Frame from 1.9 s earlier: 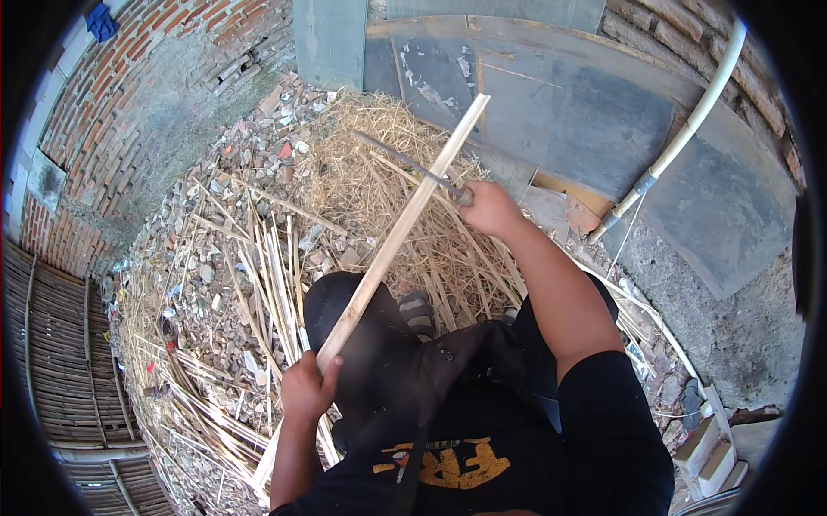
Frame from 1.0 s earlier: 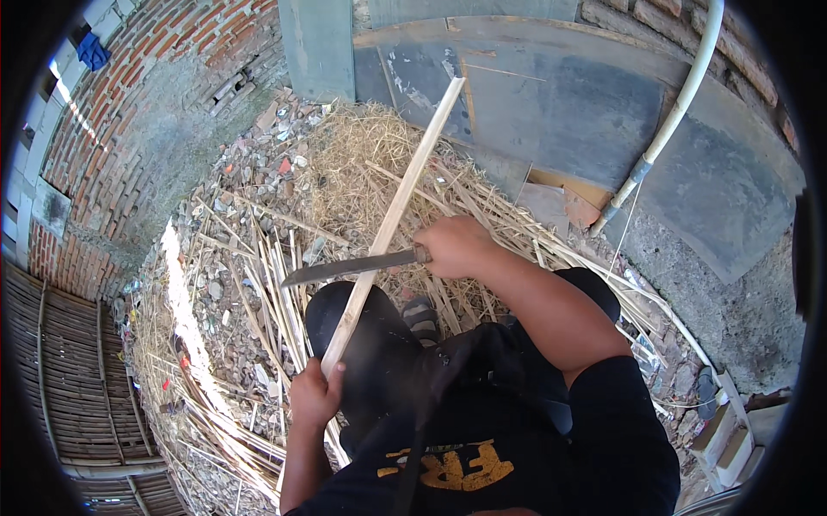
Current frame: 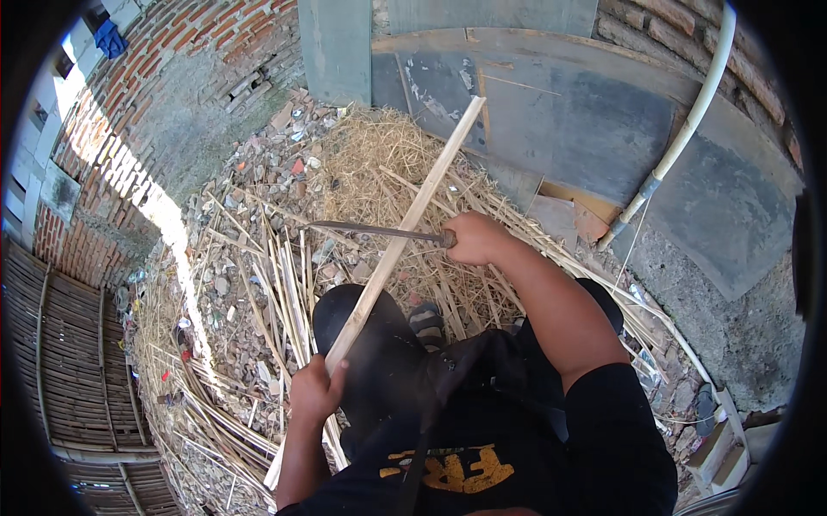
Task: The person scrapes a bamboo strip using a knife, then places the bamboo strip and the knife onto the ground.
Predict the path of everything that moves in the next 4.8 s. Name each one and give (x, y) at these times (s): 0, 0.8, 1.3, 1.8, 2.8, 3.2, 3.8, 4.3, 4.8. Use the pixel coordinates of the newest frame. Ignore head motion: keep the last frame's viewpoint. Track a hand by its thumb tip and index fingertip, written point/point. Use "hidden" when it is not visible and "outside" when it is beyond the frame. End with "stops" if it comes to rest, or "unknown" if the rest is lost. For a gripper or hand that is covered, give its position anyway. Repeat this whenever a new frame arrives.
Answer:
long knife with wooden handle: (393, 232) (393, 228) (432, 173) (404, 218) (422, 188) (404, 213) (388, 239) (407, 210) (405, 215)
right hand: (457, 252)/(452, 245) (453, 250)/(451, 244) (474, 215)/(473, 204) (464, 239)/(459, 234) (470, 227)/(470, 222) (461, 241)/(459, 234) (456, 250)/(453, 244) (465, 239)/(464, 231) (465, 241)/(463, 232)

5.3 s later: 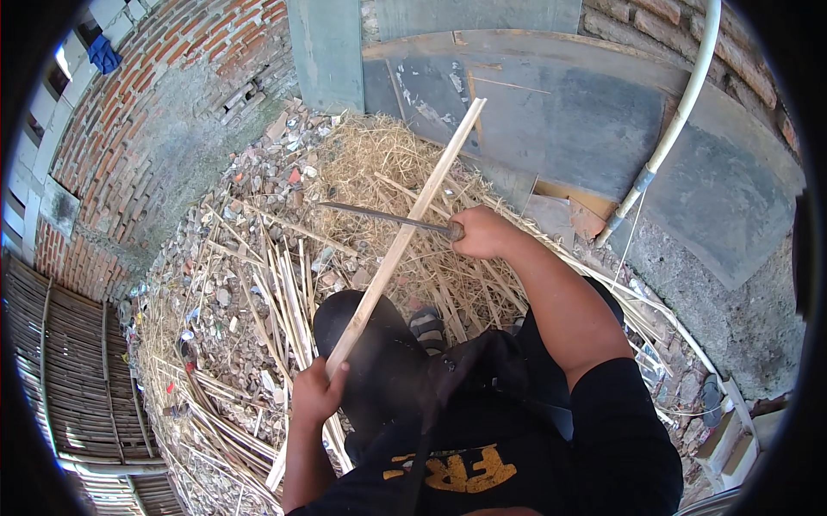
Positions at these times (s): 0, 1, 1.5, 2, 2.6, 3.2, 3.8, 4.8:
long knife with wooden handle: (401, 219) (401, 238) (450, 180) (408, 231) (405, 217) (458, 178) (454, 182) (435, 188)
right hand: (460, 245)/(458, 236) (459, 260)/(458, 250) (479, 217)/(480, 210) (462, 256)/(463, 245) (463, 245)/(460, 239) (480, 214)/(481, 207) (476, 214)/(479, 203) (482, 216)/(494, 199)

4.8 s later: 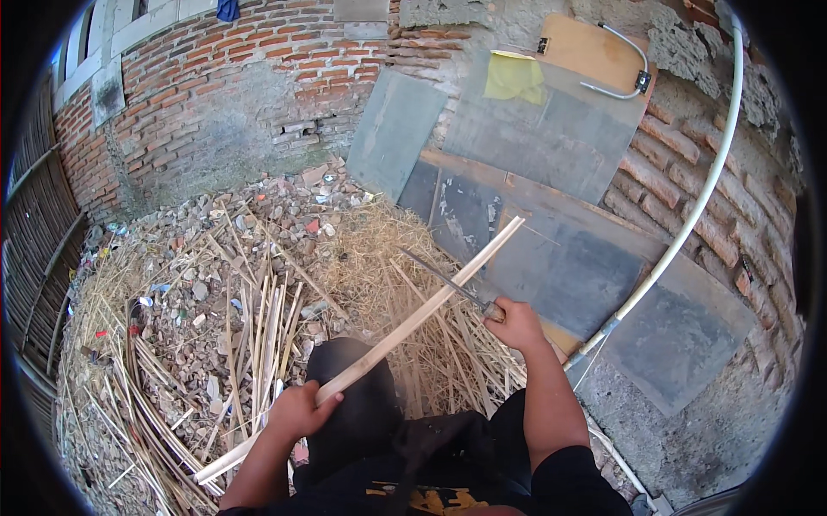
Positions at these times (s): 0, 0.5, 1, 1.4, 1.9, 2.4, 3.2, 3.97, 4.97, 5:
long knife with wooden handle: (457, 288) (430, 314) (430, 315) (425, 309) (419, 307) (399, 314) (419, 296) (476, 287) (411, 322) (417, 310)
right hand: (486, 319)/(497, 310) (474, 344)/(478, 329) (481, 338)/(481, 322) (469, 340)/(471, 329) (460, 343)/(457, 334) (447, 344)/(446, 332) (456, 332)/(456, 326) (484, 317)/(486, 310) (461, 344)/(458, 337) (464, 340)/(462, 333)

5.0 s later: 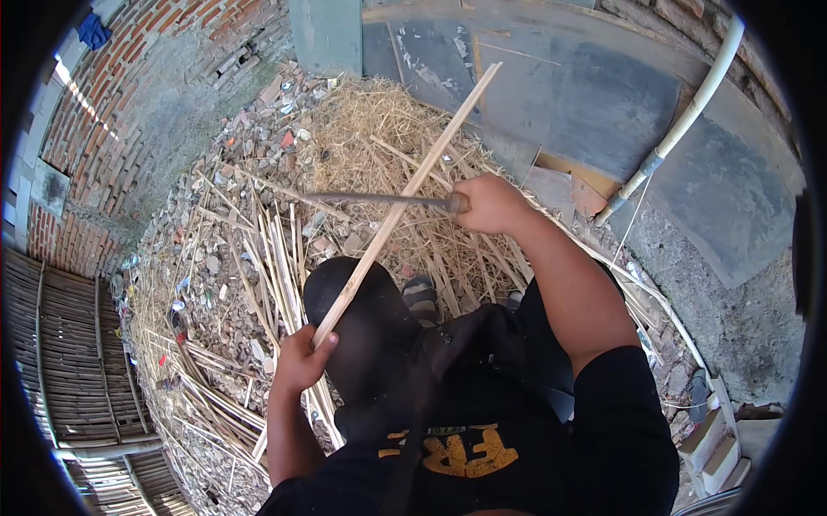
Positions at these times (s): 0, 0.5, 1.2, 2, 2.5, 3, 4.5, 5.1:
long knife with wooden handle: (395, 199) (376, 238) (390, 200) (395, 192) (395, 185) (393, 193) (396, 193) (408, 168)
right hand: (464, 217)/(461, 207) (451, 235)/(445, 226) (458, 216)/(455, 206) (462, 215)/(455, 203) (460, 212)/(459, 198) (462, 218)/(453, 207) (461, 215)/(458, 199) (469, 205)/(467, 193)

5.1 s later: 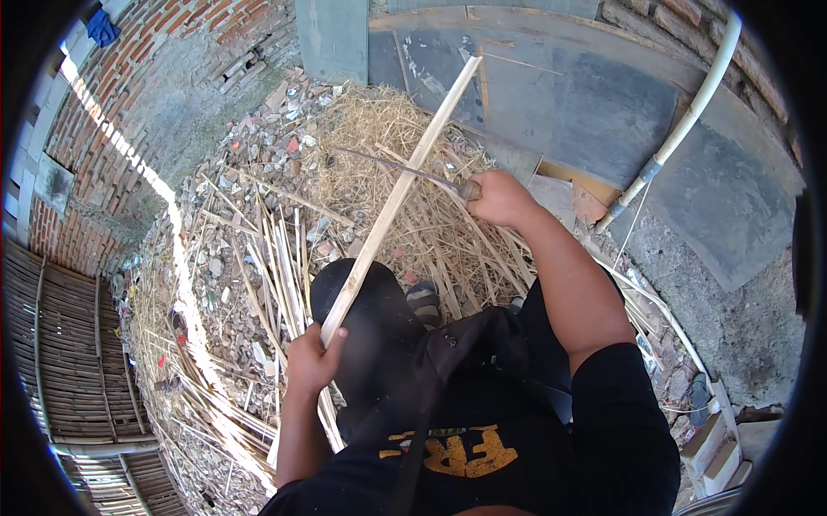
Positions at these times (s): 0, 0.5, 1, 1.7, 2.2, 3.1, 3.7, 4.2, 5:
long knife with wooden handle: (413, 172) (406, 183) (389, 227) (388, 221) (389, 207) (393, 199) (388, 217) (402, 181) (394, 193)
right hand: (473, 209)/(471, 197) (469, 215)/(466, 202) (461, 232)/(458, 221) (462, 227)/(458, 215) (462, 221)/(461, 211) (462, 219)/(460, 208) (461, 223)/(458, 212) (466, 208)/(466, 197) (463, 220)/(458, 209)

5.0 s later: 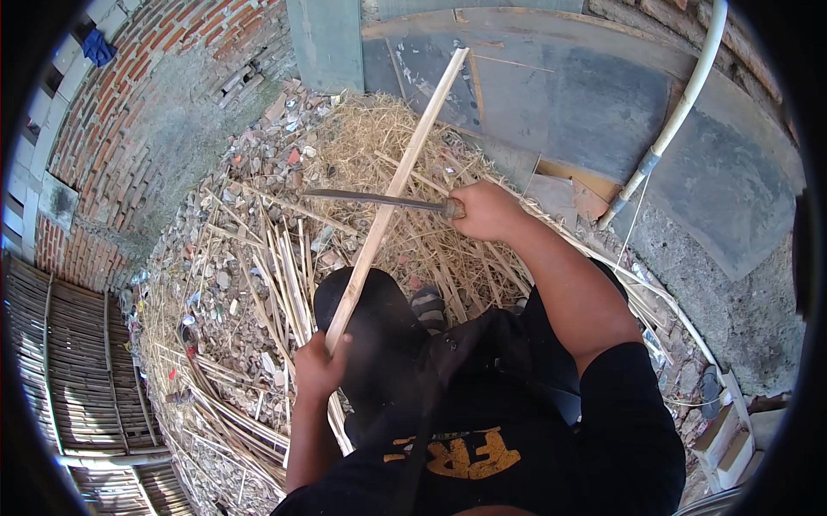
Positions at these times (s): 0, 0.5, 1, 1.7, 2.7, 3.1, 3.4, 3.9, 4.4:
long knife with wooden handle: (393, 200) (402, 195) (389, 223) (400, 206) (390, 222) stops

